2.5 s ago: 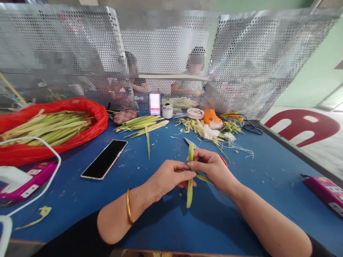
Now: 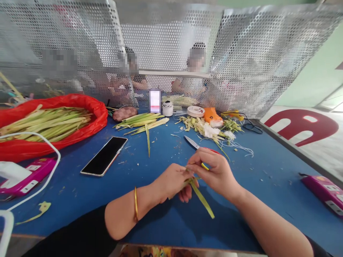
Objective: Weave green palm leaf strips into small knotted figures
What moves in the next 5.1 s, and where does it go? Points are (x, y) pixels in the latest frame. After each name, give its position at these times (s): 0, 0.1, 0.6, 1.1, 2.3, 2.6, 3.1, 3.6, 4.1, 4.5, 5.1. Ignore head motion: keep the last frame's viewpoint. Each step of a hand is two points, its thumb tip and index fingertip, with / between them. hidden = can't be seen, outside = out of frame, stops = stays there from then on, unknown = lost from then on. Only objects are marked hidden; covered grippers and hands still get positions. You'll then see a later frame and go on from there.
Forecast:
woven green palm leaf strips: (192, 181) (185, 175) (182, 163) (180, 159) (181, 156) (183, 159) (185, 159) (185, 160) (184, 163) (188, 162) (186, 157)
left hand: (198, 172)/(197, 189) (193, 166)/(193, 181) (187, 161)/(189, 165) (191, 160)/(190, 159) (183, 153)/(185, 155) (187, 156)/(188, 158) (187, 157)/(189, 159) (188, 156)/(187, 158) (192, 161)/(190, 166) (193, 163)/(194, 171) (188, 160)/(189, 157)
right hand: (188, 165)/(190, 171) (190, 167)/(188, 172) (187, 165)/(184, 170) (182, 173)/(177, 175) (193, 161)/(184, 159) (192, 163)/(184, 166) (187, 162)/(190, 159) (191, 162)/(185, 166) (190, 163)/(185, 168) (189, 158)/(194, 161) (187, 158)/(194, 164)

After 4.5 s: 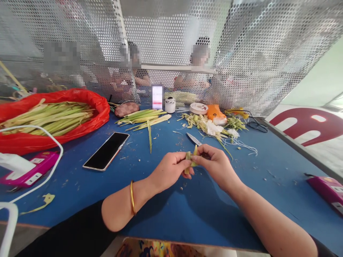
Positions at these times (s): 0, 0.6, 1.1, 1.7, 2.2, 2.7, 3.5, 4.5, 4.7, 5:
left hand: (196, 160)/(196, 168) (190, 157)/(191, 154) (189, 157)/(189, 154) (190, 158)/(186, 154) (190, 160)/(186, 155) (191, 161)/(187, 156) (191, 163)/(187, 158) (192, 168)/(191, 159) (192, 167)/(191, 158) (191, 170)/(192, 159)
right hand: (191, 155)/(196, 159) (189, 155)/(195, 162) (192, 156)/(188, 156) (192, 155)/(187, 150) (193, 153)/(193, 156) (194, 158)/(195, 161) (192, 158)/(192, 160) (191, 159)/(194, 158) (193, 158)/(195, 153) (192, 161)/(193, 156)

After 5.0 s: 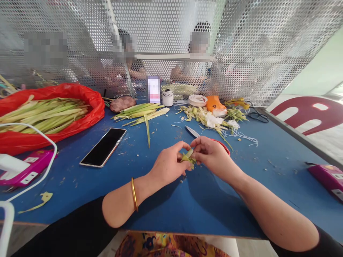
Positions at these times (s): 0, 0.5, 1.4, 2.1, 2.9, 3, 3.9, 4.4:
woven green palm leaf strips: (189, 158) (188, 157) (186, 153) (184, 151) (184, 151) (184, 152) (186, 151) (186, 149)
left hand: (190, 164)/(191, 152) (191, 164)/(191, 151) (189, 155)/(186, 150) (188, 159)/(186, 151) (189, 155)/(190, 151) (188, 156)/(190, 152) (190, 156)/(191, 151) (191, 152)/(184, 148)
right hand: (191, 155)/(192, 149) (194, 154)/(194, 149) (190, 149)/(193, 149) (188, 150)/(188, 151) (189, 148)/(188, 149) (188, 149)/(188, 149) (188, 148)/(188, 152) (191, 145)/(189, 149)

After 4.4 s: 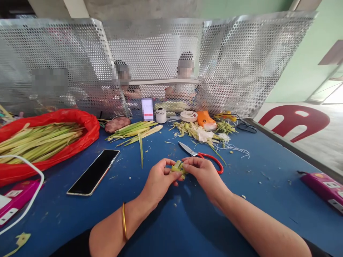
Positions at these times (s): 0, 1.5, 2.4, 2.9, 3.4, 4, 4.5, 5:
left hand: (183, 171)/(177, 167) (183, 171)/(180, 164) (187, 175)/(182, 172) (186, 175)/(180, 174) (185, 173)/(180, 172) (177, 165)/(174, 165) (179, 170)/(175, 164) (183, 173)/(178, 168)
right hand: (183, 164)/(182, 168) (187, 159)/(186, 162) (183, 171)/(181, 168) (182, 170)/(178, 167) (182, 169)/(179, 160) (187, 157)/(187, 155) (182, 165)/(182, 166) (182, 168)/(182, 170)

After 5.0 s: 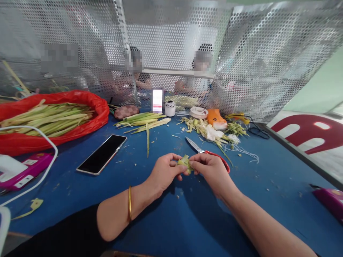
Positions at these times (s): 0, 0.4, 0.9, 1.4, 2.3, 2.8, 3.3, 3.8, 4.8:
woven green palm leaf strips: (185, 163) (185, 164) (186, 165) (187, 166) (195, 177) (196, 180) (187, 169) (188, 169) (182, 153)
left hand: (189, 166)/(185, 161) (190, 167)/(184, 160) (191, 169)/(185, 165) (194, 172)/(189, 167) (201, 183)/(195, 188) (206, 187)/(194, 197) (195, 170)/(194, 178) (196, 175)/(197, 180) (192, 159)/(193, 161)
right hand: (189, 162)/(188, 164) (189, 163)/(189, 165) (188, 163)/(187, 165) (191, 164)/(194, 158) (188, 160)/(190, 165) (185, 164)/(188, 168) (189, 159)/(193, 166) (191, 156)/(193, 163) (182, 164)/(177, 173)

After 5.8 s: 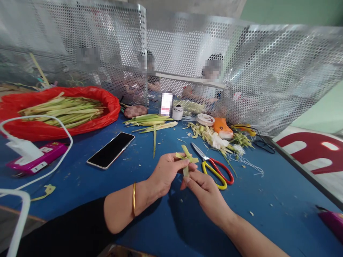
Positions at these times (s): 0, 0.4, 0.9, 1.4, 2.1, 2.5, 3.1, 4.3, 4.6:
woven green palm leaf strips: (187, 158) (185, 157) (188, 161) (189, 164) (197, 190) (198, 193) (188, 163) (190, 164) (188, 160)
left hand: (194, 161)/(194, 164) (193, 157)/(193, 160) (198, 166)/(196, 166) (194, 168)/(193, 163) (206, 190)/(201, 198) (211, 195)/(203, 205) (201, 167)/(196, 171) (196, 169)/(193, 162) (192, 165)/(193, 159)
right hand: (183, 176)/(183, 191) (193, 167)/(194, 181) (193, 170)/(199, 183) (195, 173)/(202, 187) (193, 171)/(196, 176) (192, 169)/(195, 175) (191, 172)/(195, 184) (191, 175)/(198, 187) (192, 166)/(196, 180)

